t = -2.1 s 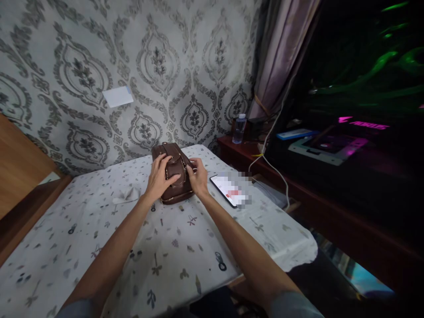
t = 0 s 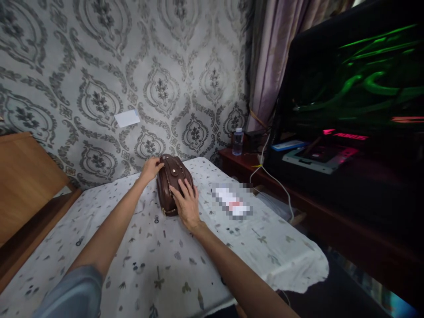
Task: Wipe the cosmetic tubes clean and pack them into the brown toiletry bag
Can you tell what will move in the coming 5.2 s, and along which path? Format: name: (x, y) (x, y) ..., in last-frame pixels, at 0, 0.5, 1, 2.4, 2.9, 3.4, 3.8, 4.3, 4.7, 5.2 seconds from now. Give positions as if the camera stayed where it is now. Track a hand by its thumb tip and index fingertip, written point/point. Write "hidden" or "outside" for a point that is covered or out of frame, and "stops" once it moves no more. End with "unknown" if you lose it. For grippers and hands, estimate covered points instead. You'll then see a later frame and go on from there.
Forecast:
left hand: (163, 164)/(161, 166) (163, 162)/(161, 165) (163, 166)/(162, 168) (164, 168)/(161, 175) (175, 166)/(176, 161) (184, 164)/(179, 168) (183, 168)/(178, 171) (167, 172)/(163, 175) (166, 174)/(163, 177) (167, 183)/(165, 176)
right hand: (176, 196)/(169, 187) (176, 196)/(169, 188) (177, 197)/(169, 187) (172, 196)/(169, 187) (175, 196)/(178, 184) (176, 197)/(175, 187) (176, 197)/(173, 187) (177, 198)/(173, 188) stops

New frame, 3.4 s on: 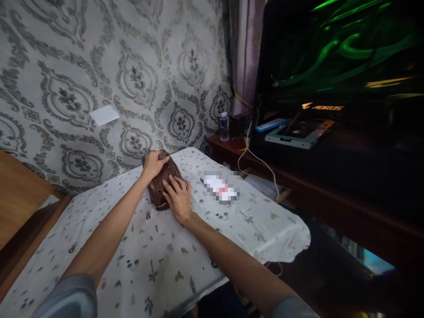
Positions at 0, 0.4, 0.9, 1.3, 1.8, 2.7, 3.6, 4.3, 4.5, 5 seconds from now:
left hand: (169, 157)/(164, 162) (167, 161)/(163, 165) (152, 168)/(149, 171) (151, 170)/(148, 173) (153, 179)/(150, 172) (151, 175)/(153, 178) (153, 182)/(151, 188) (157, 191)/(159, 192) (161, 198)/(163, 201) (163, 174)/(163, 166)
right hand: (164, 191)/(162, 181) (164, 191)/(160, 182) (165, 192)/(160, 183) (167, 193)/(158, 185) (166, 193)/(158, 185) (167, 191)/(160, 187) (166, 192)/(160, 187) (165, 192)/(163, 187) (166, 191)/(164, 188) (168, 195)/(161, 191)

